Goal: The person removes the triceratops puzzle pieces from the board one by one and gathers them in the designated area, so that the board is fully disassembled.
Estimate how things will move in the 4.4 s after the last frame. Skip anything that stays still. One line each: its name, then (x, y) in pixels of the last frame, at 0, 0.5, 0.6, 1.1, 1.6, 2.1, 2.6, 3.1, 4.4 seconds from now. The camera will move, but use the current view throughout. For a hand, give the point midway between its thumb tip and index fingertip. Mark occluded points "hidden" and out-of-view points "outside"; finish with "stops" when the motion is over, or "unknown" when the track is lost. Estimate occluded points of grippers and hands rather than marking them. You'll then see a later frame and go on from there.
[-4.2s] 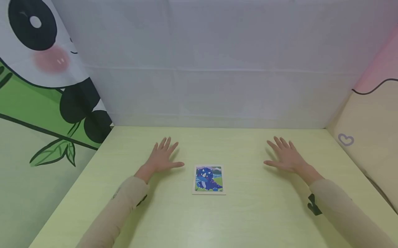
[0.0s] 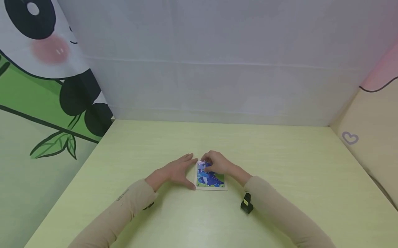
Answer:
pink and blue corner puzzle piece: (202, 166) (202, 166) (202, 166) (204, 165) (218, 162) (236, 162) (239, 164) (239, 164) hidden
right hand: (197, 165) (198, 164) (198, 164) (199, 164) (214, 161) (232, 161) (234, 163) (234, 163) (210, 164)

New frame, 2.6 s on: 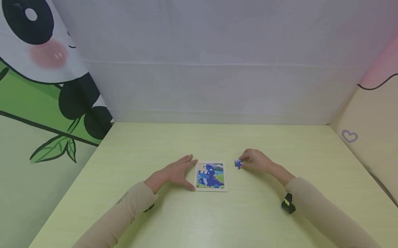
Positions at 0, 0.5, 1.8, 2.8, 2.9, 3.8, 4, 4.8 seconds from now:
right hand: (234, 164) (234, 163) (210, 165) (207, 167) stops

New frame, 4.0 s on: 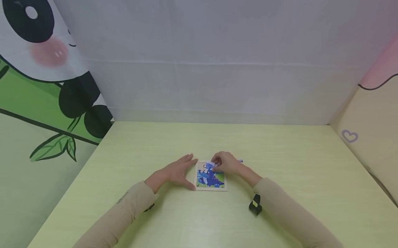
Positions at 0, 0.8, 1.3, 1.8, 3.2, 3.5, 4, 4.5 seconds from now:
blue edge puzzle piece with pink sky: (210, 166) (209, 166) (212, 165) (230, 162) (252, 164) stops
right hand: (206, 166) (206, 166) (210, 165) (226, 162) (249, 164) (249, 164) (246, 161) (224, 163)

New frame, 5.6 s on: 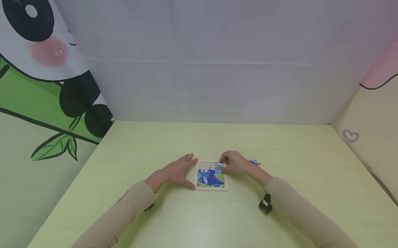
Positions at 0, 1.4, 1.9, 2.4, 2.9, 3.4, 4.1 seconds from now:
corner puzzle piece with mountain and lake: (220, 166) (223, 164) (241, 160) (263, 161) (266, 164) stops
right hand: (214, 167) (218, 164) (237, 159) (258, 160) (261, 163) stops

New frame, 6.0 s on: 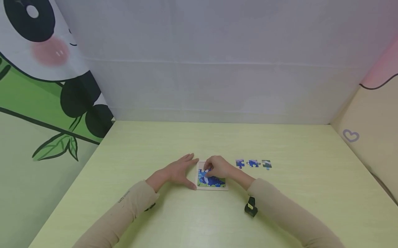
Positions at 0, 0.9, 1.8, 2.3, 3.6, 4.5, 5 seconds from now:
light blue edge puzzle piece: (203, 174) (203, 173) (203, 173) (204, 173) (241, 172) stops
right hand: (199, 173) (200, 172) (200, 170) (201, 169) (237, 168) stops

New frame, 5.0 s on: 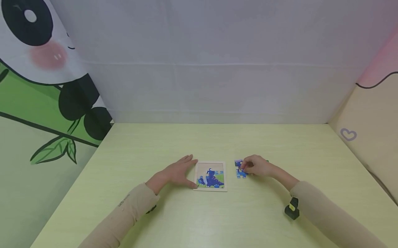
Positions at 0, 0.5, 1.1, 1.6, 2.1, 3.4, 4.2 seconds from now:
right hand: (237, 170) (237, 168) (212, 169) (205, 173) stops

